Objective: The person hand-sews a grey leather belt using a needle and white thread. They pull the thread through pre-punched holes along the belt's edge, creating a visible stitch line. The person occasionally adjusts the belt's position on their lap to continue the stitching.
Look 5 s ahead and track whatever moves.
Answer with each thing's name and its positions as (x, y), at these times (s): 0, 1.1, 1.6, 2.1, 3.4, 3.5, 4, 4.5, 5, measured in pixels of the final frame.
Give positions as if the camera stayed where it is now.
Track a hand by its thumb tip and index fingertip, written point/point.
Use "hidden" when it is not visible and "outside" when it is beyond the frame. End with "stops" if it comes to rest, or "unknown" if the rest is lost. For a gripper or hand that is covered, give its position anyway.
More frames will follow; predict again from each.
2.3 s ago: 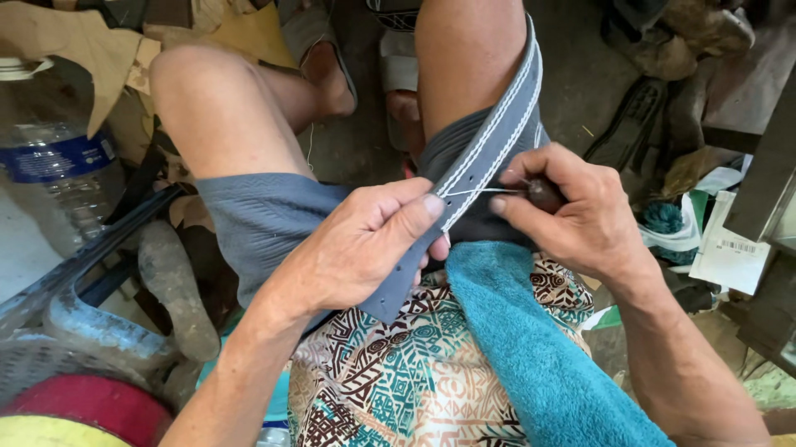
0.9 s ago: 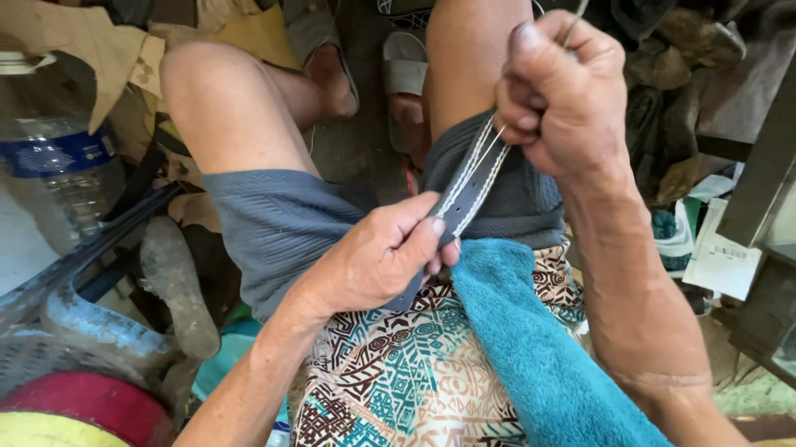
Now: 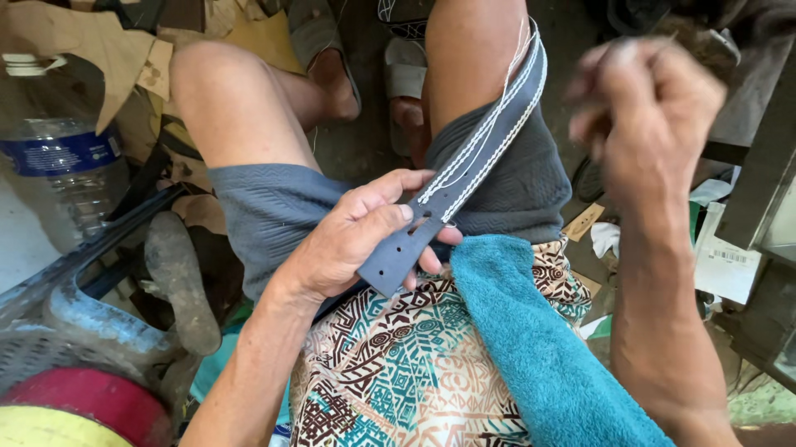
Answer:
grey leather belt with white stitching: (483, 149) (484, 93) (336, 107) (349, 139) (303, 170) (307, 165) (328, 180) (327, 183) (289, 171)
sewing awl with dark wooden handle: (603, 81) (533, 113) (456, 151) (389, 182) (359, 216) (364, 212) (385, 194) (381, 199) (353, 220)
white thread: (491, 118) (491, 118) (416, 144) (340, 170) (324, 160) (325, 157) (337, 144) (331, 149) (313, 156)
left hand: (414, 211)/(442, 184) (411, 190)/(408, 179) (356, 171)/(359, 156) (319, 186)/(329, 179) (290, 218)/(301, 206) (293, 214)/(288, 225) (320, 225)/(305, 223) (322, 231)/(292, 234) (295, 258)/(262, 250)
right hand: (615, 50)/(588, 77) (502, 93)/(509, 118) (368, 113)/(371, 133) (363, 150)/(345, 157) (326, 211)/(305, 199) (331, 210)/(311, 200) (354, 206)/(346, 223) (349, 216)/(346, 222) (319, 235)/(304, 205)

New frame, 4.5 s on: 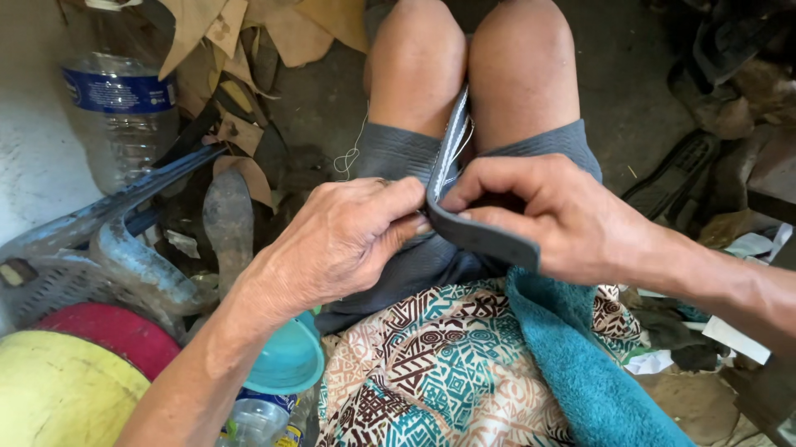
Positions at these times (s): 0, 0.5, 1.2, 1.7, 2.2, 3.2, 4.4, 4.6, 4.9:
grey leather belt with white stitching: (442, 176) (420, 159) (405, 173) (407, 173) (410, 177) (457, 181) (444, 188) (407, 174) (411, 172)
sewing awl with dark wooden handle: (495, 202) (470, 219) (475, 215) (470, 216) (474, 219) (521, 201) (508, 214) (484, 208) (465, 213)
white thread: (460, 143) (443, 147) (430, 175) (436, 173) (437, 176) (437, 201) (436, 201) (429, 186) (421, 188)
left hand: (427, 224)/(396, 222) (420, 249)/(374, 234) (351, 216)/(373, 205) (362, 219)/(383, 213) (367, 220)/(393, 224) (438, 235)/(431, 216) (421, 219)/(430, 210) (375, 211)/(382, 201) (377, 212)/(383, 199)
right hand: (460, 214)/(449, 218) (434, 229)/(420, 196) (437, 224)/(432, 197) (432, 225)/(425, 199) (435, 225)/(428, 200) (490, 206)/(476, 202) (470, 227)/(457, 205) (449, 219)/(441, 198) (429, 217)/(418, 202)

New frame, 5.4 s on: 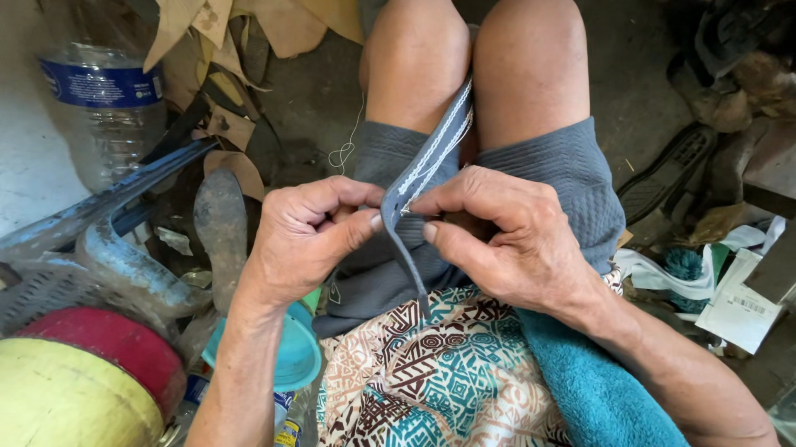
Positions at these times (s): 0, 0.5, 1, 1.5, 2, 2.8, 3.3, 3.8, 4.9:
grey leather belt with white stitching: (413, 176) (428, 193) (431, 203) (430, 200) (438, 203) (459, 199) (466, 197) (484, 165) (488, 145)
sewing awl with dark wooden handle: (463, 221) (476, 240) (474, 244) (467, 230) (476, 249) (483, 255) (593, 208) (656, 196) (521, 257)
white thread: (423, 186) (449, 177) (439, 193) (423, 204) (425, 212) (429, 210) (493, 174) (456, 185) (456, 185)
left hand: (382, 218)/(385, 205) (410, 239)/(394, 231) (421, 254)/(403, 248) (411, 250)/(397, 247) (423, 253)/(407, 253) (403, 250)/(428, 216) (433, 270)/(460, 270) (499, 241)/(477, 239) (476, 249)/(470, 194)
right hand: (429, 225)/(412, 209) (443, 250)/(428, 230) (449, 253)/(435, 244) (439, 244)/(434, 248) (451, 254)/(436, 251) (447, 258)/(434, 244) (551, 215)/(551, 182) (616, 201)/(622, 162) (502, 258)/(485, 231)

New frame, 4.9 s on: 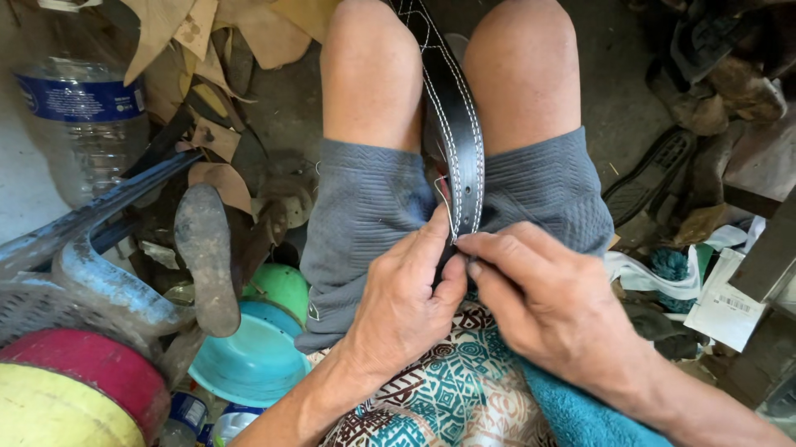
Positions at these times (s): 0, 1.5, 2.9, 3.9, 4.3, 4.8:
grey leather belt with white stitching: (463, 155) (453, 146) (420, 185) (410, 176) (411, 174) (417, 177)
sewing awl with dark wooden handle: (498, 267) (450, 250) (471, 193) (454, 244) (450, 244) (444, 249)
white thread: (442, 196) (442, 196) (422, 175) (414, 190) stops
left hand: (455, 259)/(446, 204) (427, 252)/(427, 189) (446, 269)/(401, 216) (341, 245)/(369, 215) (343, 244)/(372, 215) (372, 268)/(384, 225)
right hand: (478, 268)/(461, 241) (440, 235)/(439, 246) (437, 196)/(421, 162) (425, 247)/(413, 227) (423, 247)/(410, 229) (424, 247)/(399, 231)

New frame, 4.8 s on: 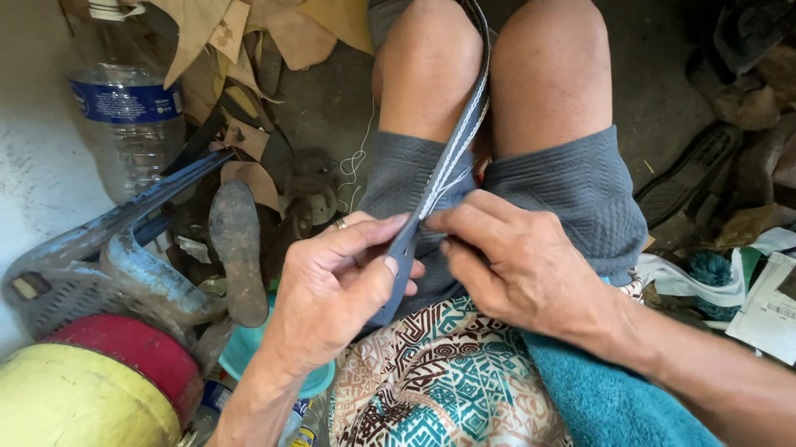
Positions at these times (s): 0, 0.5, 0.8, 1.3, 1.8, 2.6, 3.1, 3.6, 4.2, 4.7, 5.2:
grey leather belt with white stitching: (444, 174) (440, 174) (442, 173) (454, 179) (472, 194) (498, 183) (504, 183) (498, 183) (479, 190) (475, 190) (469, 193)
sewing awl with dark wooden handle: (470, 246) (478, 230) (481, 230) (469, 249) (513, 238) (549, 230) (554, 224) (549, 226) (518, 234) hidden hidden
white thread: (448, 186) (448, 186) (448, 186) (448, 186) (448, 186) (476, 226) (475, 225) (460, 220) (452, 232) (418, 234) (443, 230)
left hand: (398, 263)/(411, 221) (383, 252)/(404, 220) (389, 256)/(406, 216) (418, 270)/(437, 231) (420, 252)/(431, 207) (473, 226)/(475, 220) (477, 231)/(477, 217) (459, 225)/(466, 228) (456, 251)/(465, 248) (385, 253)/(391, 257) (441, 246)/(449, 227)
right hand: (450, 244)/(426, 227) (450, 238)/(429, 223) (448, 237)/(433, 221) (457, 254)/(447, 234) (487, 242)/(489, 237) (510, 236)/(495, 232) (514, 233)/(509, 219) (511, 234)/(513, 229) (496, 234)/(487, 237) (492, 231)/(501, 240) (479, 237)/(475, 233)

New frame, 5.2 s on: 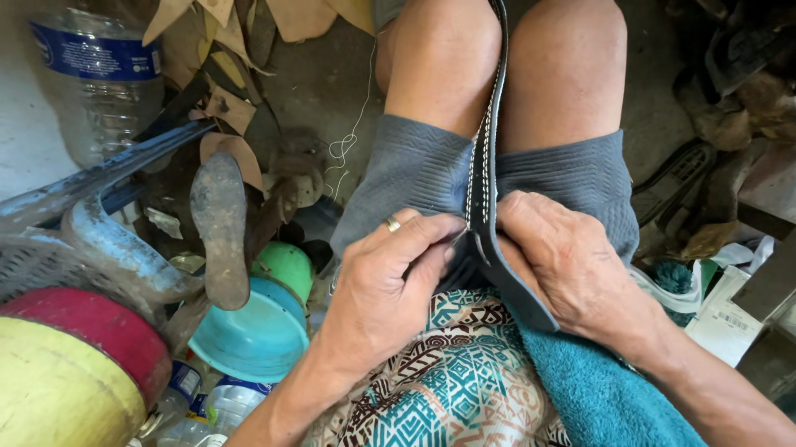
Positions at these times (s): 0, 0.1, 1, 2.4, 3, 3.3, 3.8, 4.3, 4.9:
grey leather belt with white stitching: (483, 192) (483, 192) (444, 158) (526, 117) (648, 137) (658, 142) (677, 158) (665, 155) (665, 155)
sewing awl with dark wooden handle: hidden hidden (526, 247) (579, 141) (704, 143) (748, 180) (659, 247) (662, 243) (657, 237)
white thread: (463, 231) (454, 240) (458, 221) (423, 213) (554, 210) (551, 213) (565, 218) (568, 208) (571, 197)
left hand: (451, 245)/(462, 226) (440, 254)/(459, 228) (412, 260)/(415, 168) (358, 216)/(384, 214) (550, 234)/(550, 204) (555, 231)/(557, 200) (577, 232)/(576, 207) (571, 218)/(572, 199) (565, 206)/(571, 189)
right hand: (491, 239)/(484, 234) (493, 240)/(492, 237) (515, 237)/(498, 221) (563, 86)/(583, 98) (660, 120)/(684, 129) (726, 178)/(732, 148) (637, 229)/(632, 211) (647, 218)/(642, 207) (644, 210)/(640, 203)

